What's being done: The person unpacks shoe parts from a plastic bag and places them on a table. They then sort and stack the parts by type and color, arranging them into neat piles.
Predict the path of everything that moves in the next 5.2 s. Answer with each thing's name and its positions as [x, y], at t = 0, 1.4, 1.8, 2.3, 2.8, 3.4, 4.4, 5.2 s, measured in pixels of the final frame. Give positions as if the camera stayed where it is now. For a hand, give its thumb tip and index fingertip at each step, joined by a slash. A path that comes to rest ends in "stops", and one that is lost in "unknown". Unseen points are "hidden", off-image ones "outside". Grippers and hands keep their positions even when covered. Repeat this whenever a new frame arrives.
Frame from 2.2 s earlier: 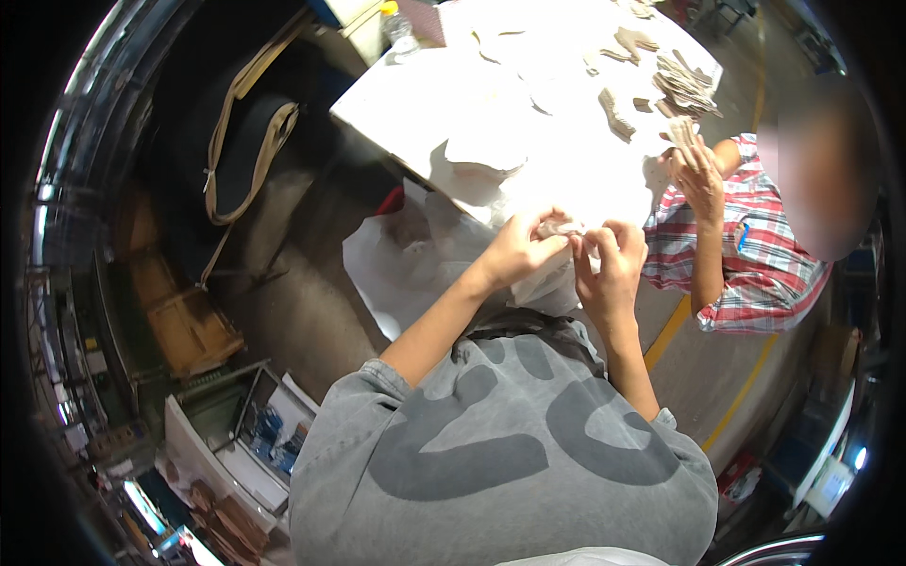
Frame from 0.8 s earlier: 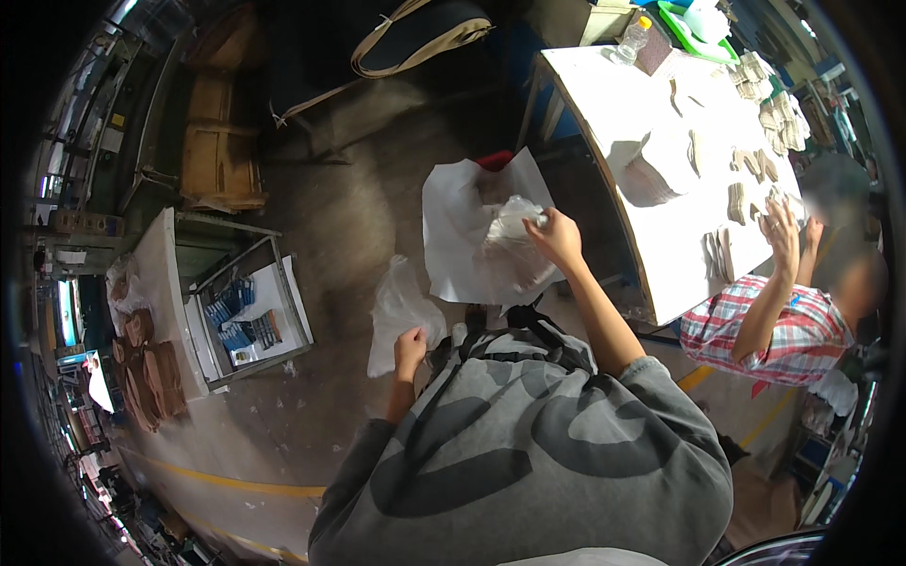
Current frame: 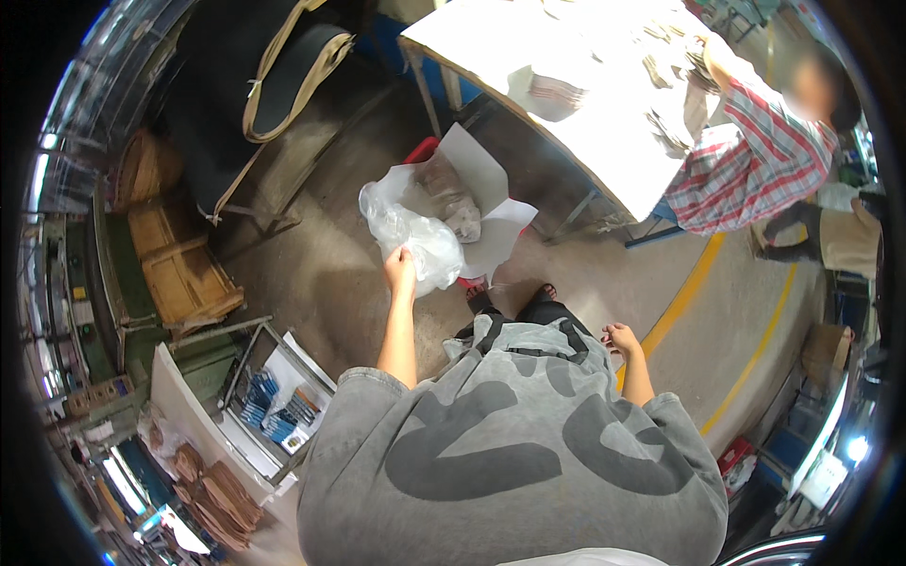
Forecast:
empty clear plastic bag: [413, 238] [637, 237] hidden hidden hidden hidden hidden hidden
left hand: [403, 246]/[408, 247] [690, 301]/[682, 298] [712, 273]/[700, 271] [767, 266]/[758, 265] [782, 212]/[775, 212] [775, 127]/[771, 128] [670, 14]/[660, 17] [665, 5]/[653, 1]
right hand: [605, 326]/[600, 330] [691, 341]/[684, 343] [729, 327]/[722, 328] [774, 281]/[770, 284] [778, 191]/[774, 195] [755, 112]/[752, 117] outside [625, 1]/[621, 9]

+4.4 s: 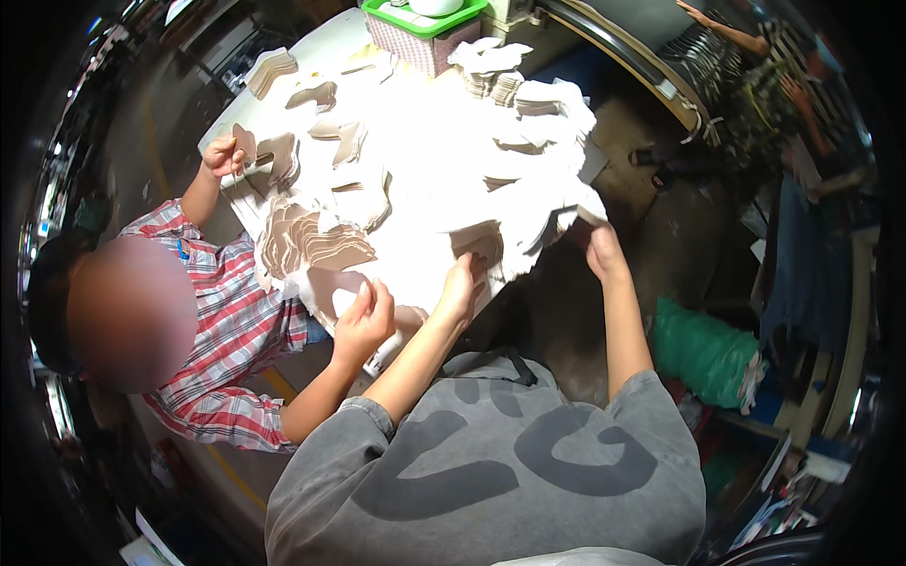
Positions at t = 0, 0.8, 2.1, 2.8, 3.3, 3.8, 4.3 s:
stack of white V-shaped shoe parts: [498, 212] [444, 192] [434, 157] stops
tall stack of white shoe parts: [545, 198] [452, 158] [443, 118] stops
shoe part with white paper tag: hidden [461, 185] [498, 130] [510, 223] [512, 230] [501, 226] [501, 226]
white paper label: hidden [411, 246] hidden [402, 277] [387, 258] [341, 157] [337, 166]
left hand: [466, 252]/[479, 251] [443, 209]/[455, 196] [476, 268]/[484, 258] [435, 261]/[411, 258] [370, 270]/[362, 258] [336, 172]/[339, 162] [348, 202]/[346, 185]
right hand: [586, 209]/[569, 204] [479, 184]/[464, 181] [510, 139]/[498, 119] [487, 239]/[479, 215] [480, 234]/[472, 211] [766, 418]/[752, 431] [724, 406]/[705, 418]

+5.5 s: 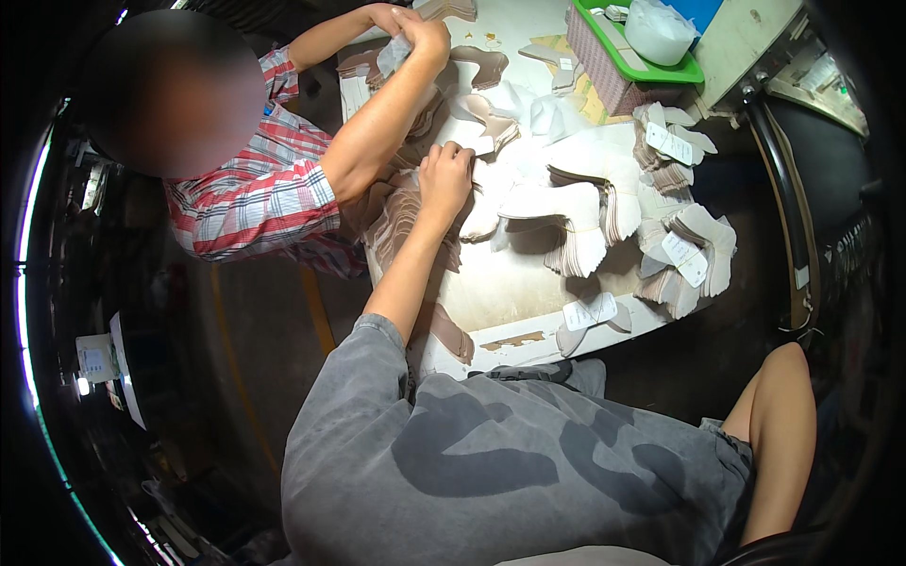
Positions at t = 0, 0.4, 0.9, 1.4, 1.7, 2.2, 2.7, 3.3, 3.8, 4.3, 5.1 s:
stack of white V-shaped shoe parts: [572, 212] [572, 212] [572, 212] [572, 212] [572, 218] [545, 312] [477, 355] [474, 334] [436, 300] [460, 284] [434, 295]
white paper label: [470, 144] [461, 146] [450, 148] [439, 150] stops
yellow rubber band: hidden hidden hidden hidden hidden hidden hidden hidden hidden [467, 328] [587, 122]
left hand: [465, 162]/[469, 153] [436, 149]/[433, 140] [440, 161]/[438, 147] [516, 181]/[527, 146] [548, 219]/[591, 173] [519, 338]/[497, 259] [451, 375]/[484, 305] [450, 345]/[478, 300] [391, 291]/[454, 273] [412, 280]/[463, 253] [384, 297]/[430, 266]
right hand: [660, 562]/[623, 565] [663, 548]/[622, 555] [657, 551]/[609, 560] outside [704, 565]/[687, 559] [543, 350]/[576, 283] [523, 366]/[496, 344] [529, 355]/[533, 353] [548, 348]/[556, 346] [510, 346]/[505, 319] [598, 118]/[598, 103]

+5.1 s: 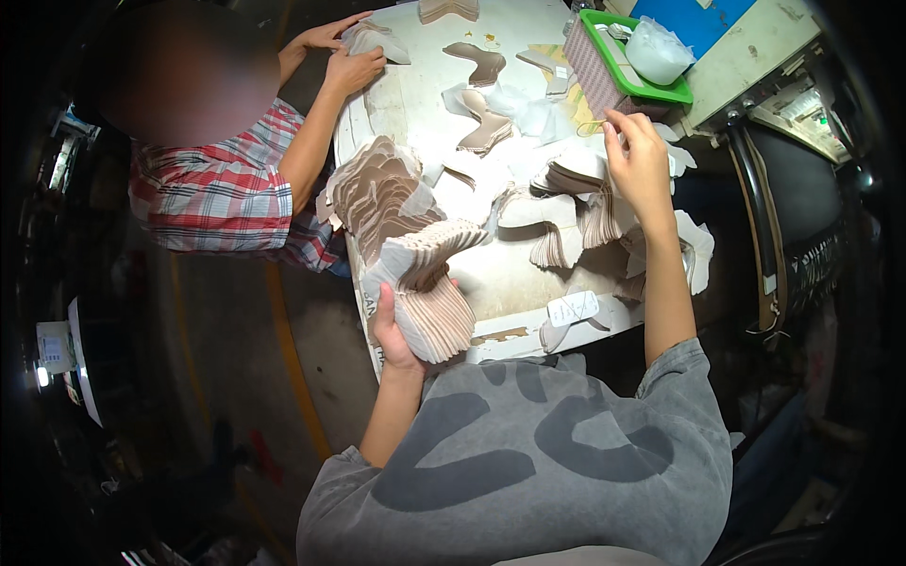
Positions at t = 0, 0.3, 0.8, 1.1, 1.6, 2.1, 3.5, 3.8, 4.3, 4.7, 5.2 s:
stack of white V-shaped shoe parts: [425, 286] [479, 281] [524, 286] [526, 292] [528, 290] [522, 281] [535, 279] [536, 278] [529, 270] stops
small stack of brown shoe parts: [398, 315] [398, 315] [398, 315] [398, 315] [398, 315] [398, 315] [398, 315] [398, 315] [398, 315] [424, 320] [416, 306]
left hand: [374, 286]/[420, 256] [472, 272]/[476, 265] [537, 284]/[532, 277] [534, 291]/[515, 278] [546, 298]/[525, 278] [540, 293]/[523, 265] [505, 295]/[511, 244] [508, 299]/[517, 249] [494, 288]/[507, 247] [413, 319]/[415, 276] [403, 320]/[394, 298]
right hand: [603, 125]/[604, 111] [558, 213]/[549, 209] [554, 178]/[562, 140] [549, 55]/[556, 25] [543, 310]/[540, 247] [530, 305]/[548, 260] [562, 186]/[542, 162] [552, 315]/[565, 264] [531, 305]/[560, 268] stops

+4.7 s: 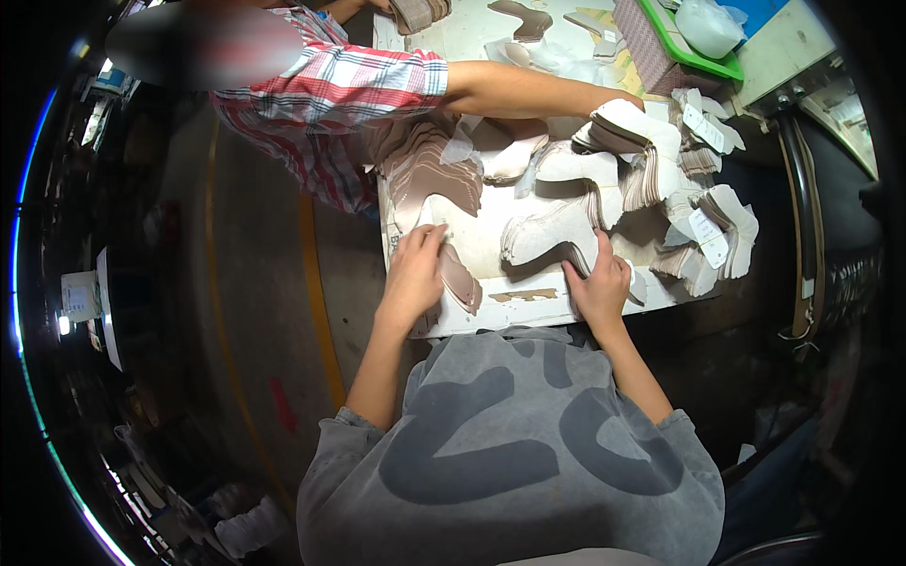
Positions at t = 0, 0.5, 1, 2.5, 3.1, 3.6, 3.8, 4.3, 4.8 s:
stack of white V-shaped shoe parts: [559, 233] [559, 231] [560, 232] [571, 236] [575, 238] [572, 237] [570, 237] [571, 251] [571, 251]
tall stack of white shoe parts: [637, 139] [637, 139] [637, 139] [637, 139] [635, 144] [633, 147] [623, 149] [626, 165] [641, 158]
small stack of brown shoe parts: [450, 269] [444, 256] [431, 174] stops
left hand: [440, 268]/[446, 223] [429, 269]/[423, 245] [423, 191]/[392, 147] [504, 263]/[522, 224] [511, 268]/[526, 223] [516, 267]/[534, 226] [516, 271]/[535, 228] [461, 222]/[449, 213] [500, 279]/[513, 227]
right hand: [568, 265]/[598, 231] [569, 265]/[598, 234] [569, 266]/[599, 233] [585, 260]/[603, 238] [628, 134]/[627, 129] [582, 97]/[588, 112] [571, 141]/[588, 146] [574, 174]/[576, 166] [582, 87]/[594, 94]

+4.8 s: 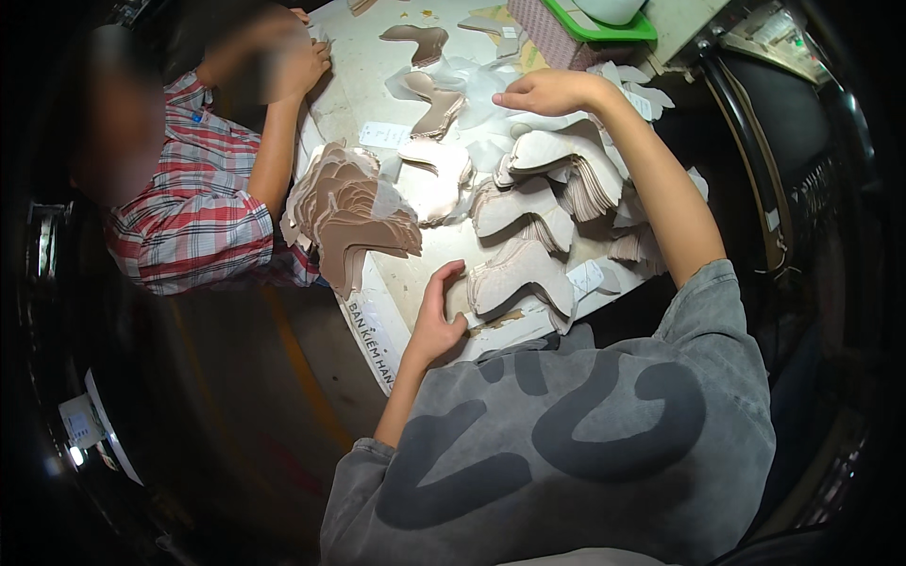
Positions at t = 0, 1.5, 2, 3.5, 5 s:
single pale V-shaped shoe part: hidden [524, 256] [528, 258] [488, 335] [558, 322]
left hand: [464, 315]/[461, 261] [474, 257]/[463, 232] [478, 286]/[485, 267] [465, 328]/[474, 309] [497, 296]/[482, 274]
right hand: [490, 101]/[505, 100] [567, 261]/[578, 247] [553, 283]/[562, 259] [519, 322]/[517, 315] [551, 280]/[566, 266]

